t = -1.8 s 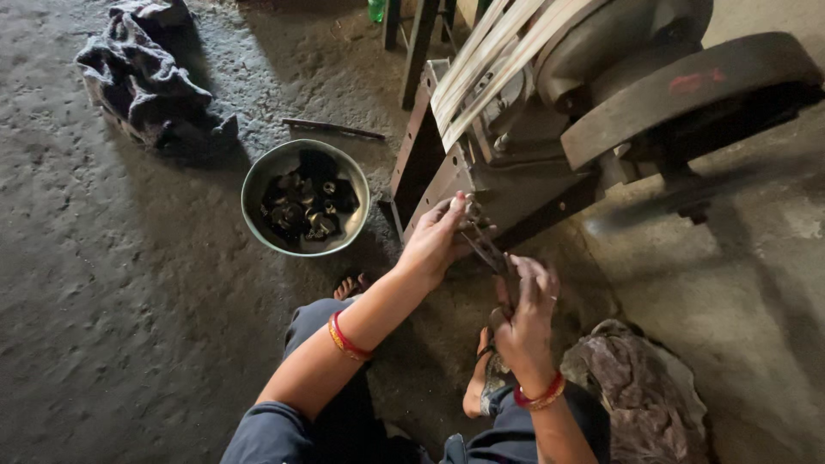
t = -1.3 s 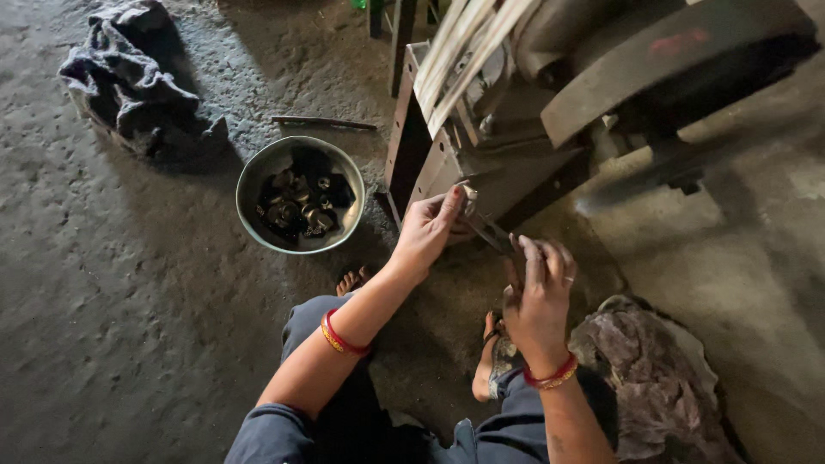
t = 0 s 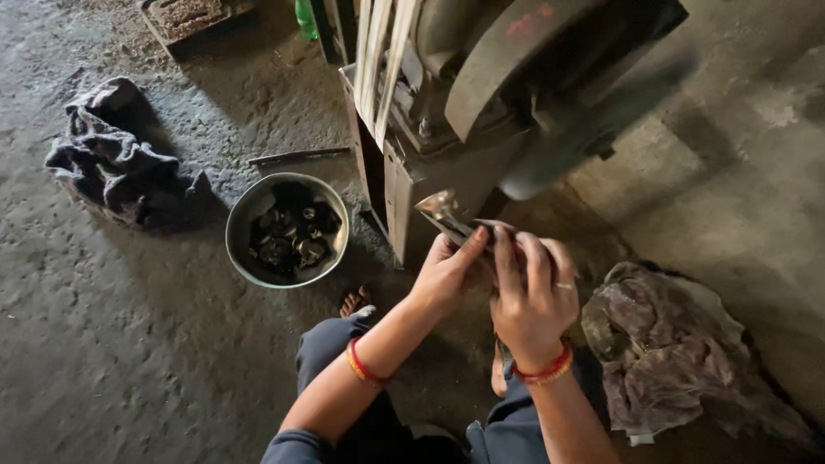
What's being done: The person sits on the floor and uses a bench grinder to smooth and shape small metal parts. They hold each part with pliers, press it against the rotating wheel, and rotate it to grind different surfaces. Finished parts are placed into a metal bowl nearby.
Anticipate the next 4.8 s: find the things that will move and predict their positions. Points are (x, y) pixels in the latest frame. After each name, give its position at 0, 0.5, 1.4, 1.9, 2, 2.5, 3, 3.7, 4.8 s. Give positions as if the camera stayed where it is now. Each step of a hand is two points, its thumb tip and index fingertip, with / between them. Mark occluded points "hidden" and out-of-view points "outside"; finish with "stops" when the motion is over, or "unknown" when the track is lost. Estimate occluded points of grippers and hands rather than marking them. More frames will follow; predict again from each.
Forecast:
metal pliers: (469, 235) (501, 293) (515, 259) (538, 248) (536, 248) (542, 248) (533, 251) (531, 247) (535, 253)
shiny brass bell-shaped part: (437, 206) (464, 262) (458, 224) (481, 208) (480, 209) (496, 209) (499, 204) stops
left hand: (481, 235)/(504, 236) (451, 255)/(485, 241) (498, 254)/(534, 251) (528, 238)/(560, 247) (526, 240)/(559, 249) (482, 228)/(482, 218) (499, 217)/(501, 216) (501, 209)/(503, 209) (501, 202)/(500, 207)
right hand: (510, 260)/(503, 231) (541, 296)/(527, 272) (555, 279)/(541, 245) (553, 263)/(566, 241) (554, 265)/(566, 241) (556, 262)/(576, 245) (545, 272)/(568, 247) (537, 263)/(570, 248) (545, 269)/(573, 255)

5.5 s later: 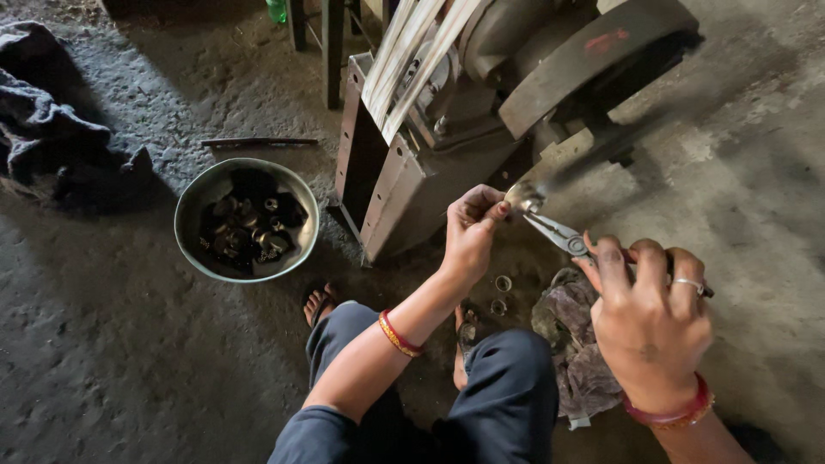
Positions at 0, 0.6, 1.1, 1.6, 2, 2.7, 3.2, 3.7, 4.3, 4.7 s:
metal pliers: (574, 244) (565, 254) (531, 326) (503, 270) (492, 265) (489, 237) (487, 222) (487, 215) stops
shiny brass bell-shaped part: (523, 198) (521, 198) (503, 196) (477, 230) (474, 232) (474, 211) (474, 198) (481, 190) stops
left hand: (509, 203)/(507, 206) (503, 197)/(504, 202) (484, 200)/(482, 201) (456, 223)/(455, 224) (459, 227)/(459, 232) (496, 250)/(491, 211) (486, 225)/(488, 193) (479, 222)/(494, 188) (478, 227)/(490, 198) (482, 224)/(492, 203)
right hand: (586, 258)/(610, 244) (590, 264)/(606, 252) (542, 343)/(548, 325) (493, 297)/(504, 269) (493, 281)/(490, 245) (475, 242)/(481, 210) (472, 220)/(471, 205) (479, 212)/(475, 198) (468, 218)/(466, 211) (473, 213)/(474, 201)

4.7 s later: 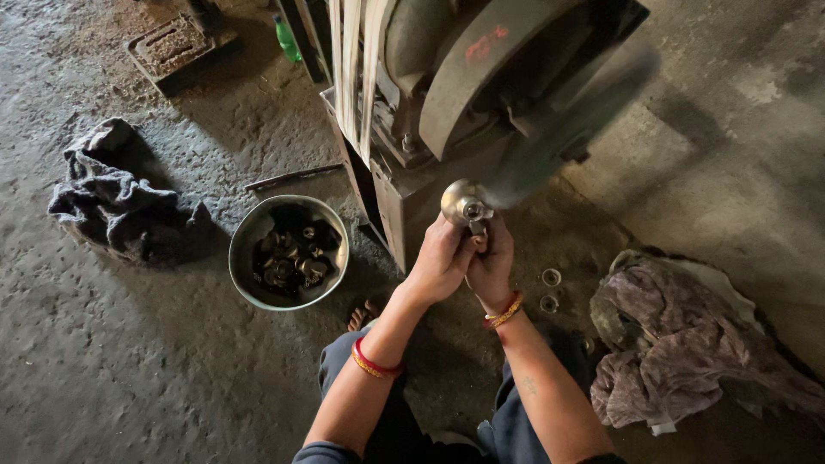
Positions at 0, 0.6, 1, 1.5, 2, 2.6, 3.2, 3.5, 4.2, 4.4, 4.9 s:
shiny brass bell-shaped part: (465, 202) (460, 199) (460, 201) (457, 191) (465, 197) (467, 208) (461, 194) (466, 197) (469, 206) (472, 207) (484, 208)
left hand: (476, 239)/(480, 216) (479, 236)/(477, 213) (480, 235)/(474, 232) (469, 234)/(473, 234) (477, 238)/(483, 238) (482, 247)/(481, 251) (477, 233)/(480, 232) (481, 236)/(482, 240) (483, 247)/(484, 237) (486, 250)/(487, 233) (483, 256)/(486, 226)
right hand: (469, 227)/(469, 213) (470, 237)/(466, 211) (471, 241)/(466, 218) (463, 234)/(474, 209) (464, 243)/(483, 214) (466, 251)/(480, 224) (463, 243)/(475, 217) (468, 244)/(478, 220) (470, 245)/(477, 225) (472, 247)/(474, 232) (471, 252)/(465, 235)

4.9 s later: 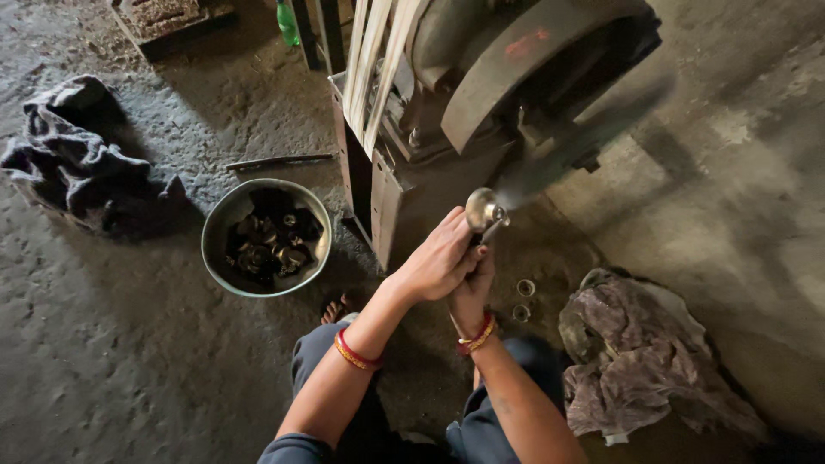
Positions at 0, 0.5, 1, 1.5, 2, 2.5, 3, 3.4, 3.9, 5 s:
metal pliers: (485, 235) (495, 241) (503, 242) (505, 242) (509, 237) (503, 240) (513, 235) (511, 226) (509, 239) (516, 219)
shiny brass bell-shaped part: (486, 210) (498, 218) (506, 219) (510, 220) (512, 216) (506, 217) (516, 214) (519, 212) (513, 217) (524, 203)
left hand: (481, 255)/(487, 227) (484, 263)/(489, 230) (485, 264)/(480, 243) (493, 260)/(481, 246) (499, 256)/(483, 242) (489, 261)/(480, 241) (504, 257)/(482, 245) (508, 244)/(485, 239) (502, 261)/(483, 248) (514, 236)/(492, 237)
right hand: (467, 252)/(462, 236) (464, 256)/(457, 244) (469, 268)/(472, 247) (466, 268)/(471, 244) (466, 266)/(490, 237) (465, 262)/(471, 240) (463, 265)/(482, 240) (466, 257)/(493, 232) (452, 269)/(474, 246) (468, 252)/(494, 222)

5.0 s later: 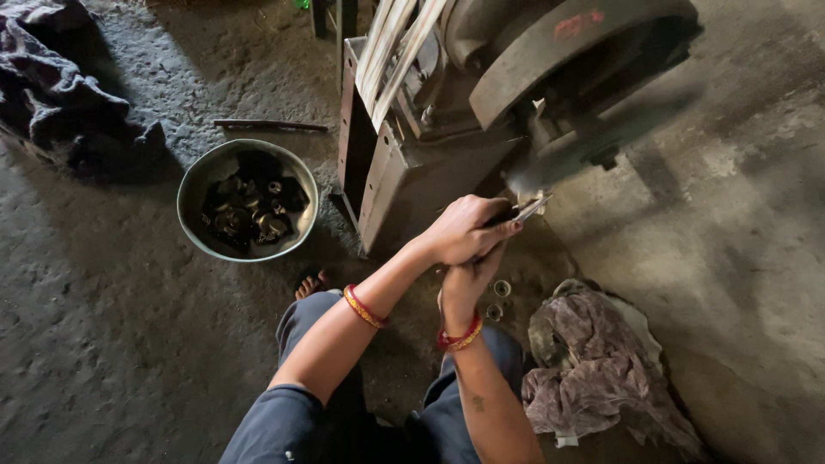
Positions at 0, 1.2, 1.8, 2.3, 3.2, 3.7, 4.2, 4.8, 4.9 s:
metal pliers: (521, 214) (480, 294) (464, 280) (476, 231) (492, 224) (493, 236) (495, 237) (488, 219) (489, 218)
shiny brass bell-shaped part: (530, 200) (475, 273) (437, 274) (462, 202) (483, 191) (490, 204) (491, 207) (484, 186) (484, 185)
left hand: (521, 227)/(496, 227) (474, 302)/(502, 268) (411, 285)/(446, 262) (431, 197)/(437, 182) (458, 185)/(470, 174) (471, 198)/(484, 197) (469, 197)/(480, 191) (461, 178)/(478, 180) (458, 176)/(475, 172)
right hand: (468, 241)/(495, 216) (463, 276)/(482, 245) (441, 262)/(461, 247) (479, 233)/(488, 213) (497, 233)/(505, 209) (495, 241)/(500, 221) (495, 238)/(500, 221) (488, 224)/(493, 206) (489, 223)/(492, 204)

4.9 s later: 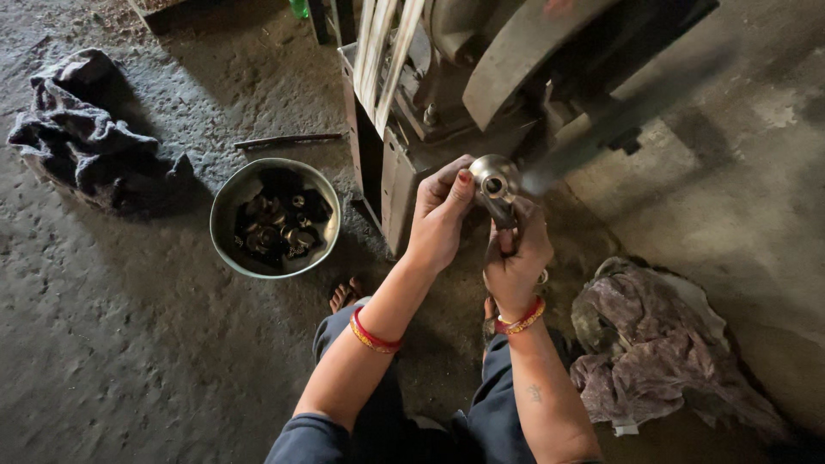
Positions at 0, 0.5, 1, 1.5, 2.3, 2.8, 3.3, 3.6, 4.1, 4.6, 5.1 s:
metal pliers: (503, 214) (505, 226) (515, 242) (487, 277) (445, 271) (500, 252) (542, 369) (531, 354) (543, 360) (560, 369) (512, 337)
shiny brass bell-shaped part: (494, 179) (497, 191) (508, 208) (454, 270) (286, 252) hidden hidden hidden hidden hidden hidden
dull grey bell-shaped part: hidden hidden hidden hidden hidden hidden hidden hidden hidden (549, 333) (500, 310)
left hand: (464, 173)/(484, 165) (470, 186)/(486, 181) (482, 203)/(495, 191) (430, 272)/(444, 274) (282, 253)/(287, 247) (270, 257)/(282, 251) (314, 267)/(318, 267) (318, 267)/(321, 265) (350, 280)/(349, 277) (401, 308)/(404, 293) (484, 340)/(539, 300)
right hand: (504, 219)/(504, 199) (506, 228)/(508, 210) (519, 247)/(519, 228) (492, 267)/(490, 245) (460, 280)/(458, 270) (500, 283)/(507, 272) (548, 383)/(553, 372) (534, 365)/(542, 351) (538, 357)/(547, 349) (550, 370)/(561, 375) (485, 367)/(490, 344)

